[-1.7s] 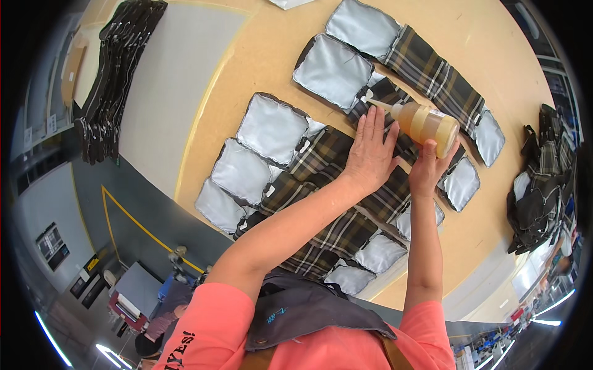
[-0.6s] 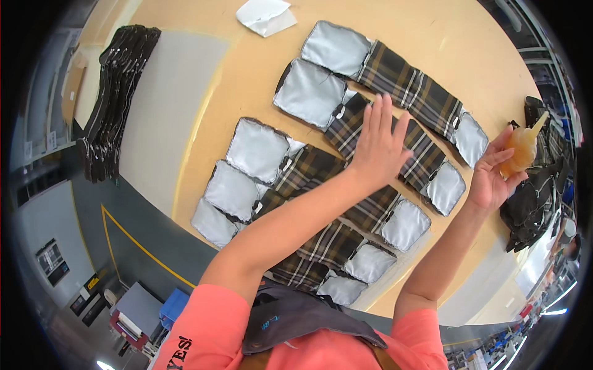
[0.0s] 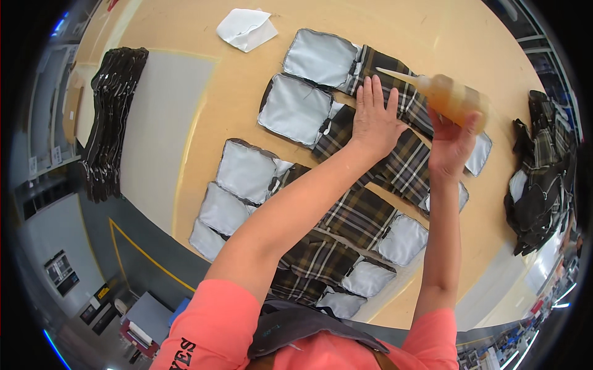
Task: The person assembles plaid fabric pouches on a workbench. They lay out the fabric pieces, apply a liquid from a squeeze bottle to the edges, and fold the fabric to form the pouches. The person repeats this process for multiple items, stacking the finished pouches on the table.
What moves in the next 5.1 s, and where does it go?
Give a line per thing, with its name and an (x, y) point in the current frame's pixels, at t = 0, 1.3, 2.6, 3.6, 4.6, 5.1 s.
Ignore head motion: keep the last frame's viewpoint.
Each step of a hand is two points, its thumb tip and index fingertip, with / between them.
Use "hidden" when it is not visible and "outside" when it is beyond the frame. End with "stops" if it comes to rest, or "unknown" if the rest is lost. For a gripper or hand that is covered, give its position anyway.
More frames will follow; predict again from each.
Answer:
amber squeeze bottle: (454, 100) (421, 86) hidden (435, 301) stops
plaid zippered fabric panel: (385, 162) (385, 162) (385, 162) (379, 156) (367, 147) (379, 156)
left hand: (405, 125)/(393, 87) (405, 128)/(393, 88) (346, 51)/(344, 47) (354, 167)/(363, 158) (313, 189)/(312, 175) (315, 206)/(323, 196)
right hand: (476, 114)/(465, 95) (433, 90)/(437, 81) (470, 231)/(484, 223) (409, 109)/(414, 108) (404, 166)/(407, 161) (347, 217)/(360, 212)

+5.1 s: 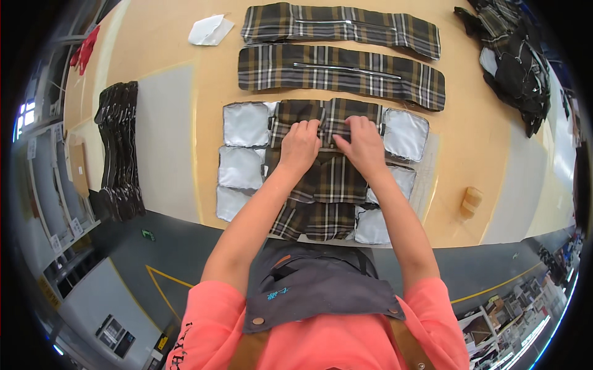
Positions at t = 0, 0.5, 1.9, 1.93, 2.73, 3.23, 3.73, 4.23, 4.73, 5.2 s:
left hand: (314, 136)/(316, 124) (225, 125)/(224, 118) (224, 161)/(218, 156) (224, 162)/(216, 156) (281, 216)/(282, 206) (228, 194)/(226, 195) (272, 178)/(255, 153) (281, 130)/(261, 104) (302, 64)/(283, 35) (258, 30)/(238, 24)
right hand: (345, 133)/(353, 124) (427, 135)/(426, 135) (416, 178)/(420, 174) (417, 180)/(421, 176) (338, 224)/(338, 221) (399, 213)/(400, 211) (362, 181)/(381, 163) (375, 130)/(394, 109) (394, 57)/(411, 38) (430, 37)/(443, 35)

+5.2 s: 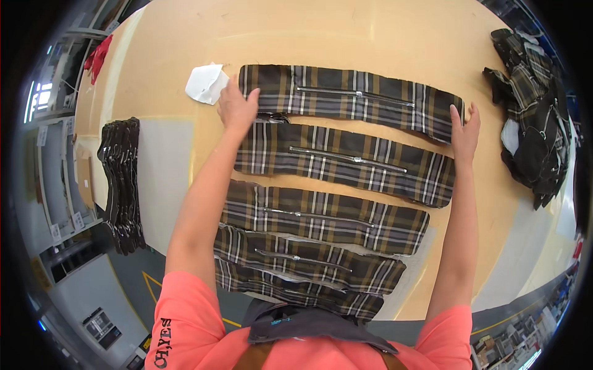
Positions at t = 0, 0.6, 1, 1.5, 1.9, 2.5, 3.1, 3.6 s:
plaid zippered fabric panel: (354, 95) (345, 152) (347, 153) (324, 204) (322, 225) (310, 246) (299, 276) (265, 318)
plaid zippered fabric panel: (347, 160) (347, 160) (338, 183) (320, 229) (316, 255) (304, 270) hidden hidden
plaid zippered fabric panel: (320, 218) (320, 218) (320, 218) (317, 237) (312, 261) (301, 275) hidden hidden
plaid zippered fabric panel: (304, 260) (304, 260) (304, 260) (304, 260) (304, 260) (299, 277) hidden hidden
left hand: (259, 88)/(238, 76) (236, 130)/(232, 127) (231, 140)/(231, 135) (234, 189)/(228, 183) (208, 209)/(207, 199) (224, 231)/(222, 219) (234, 265)/(221, 248) (304, 361)/(297, 351)
right hand: (451, 108)/(467, 103) (456, 167)/(457, 166) (466, 180)/(463, 171) (423, 221)/(426, 211) (437, 250)/(437, 238) (408, 266)/(413, 252) (381, 298)/(391, 284) (339, 347)/(364, 318)

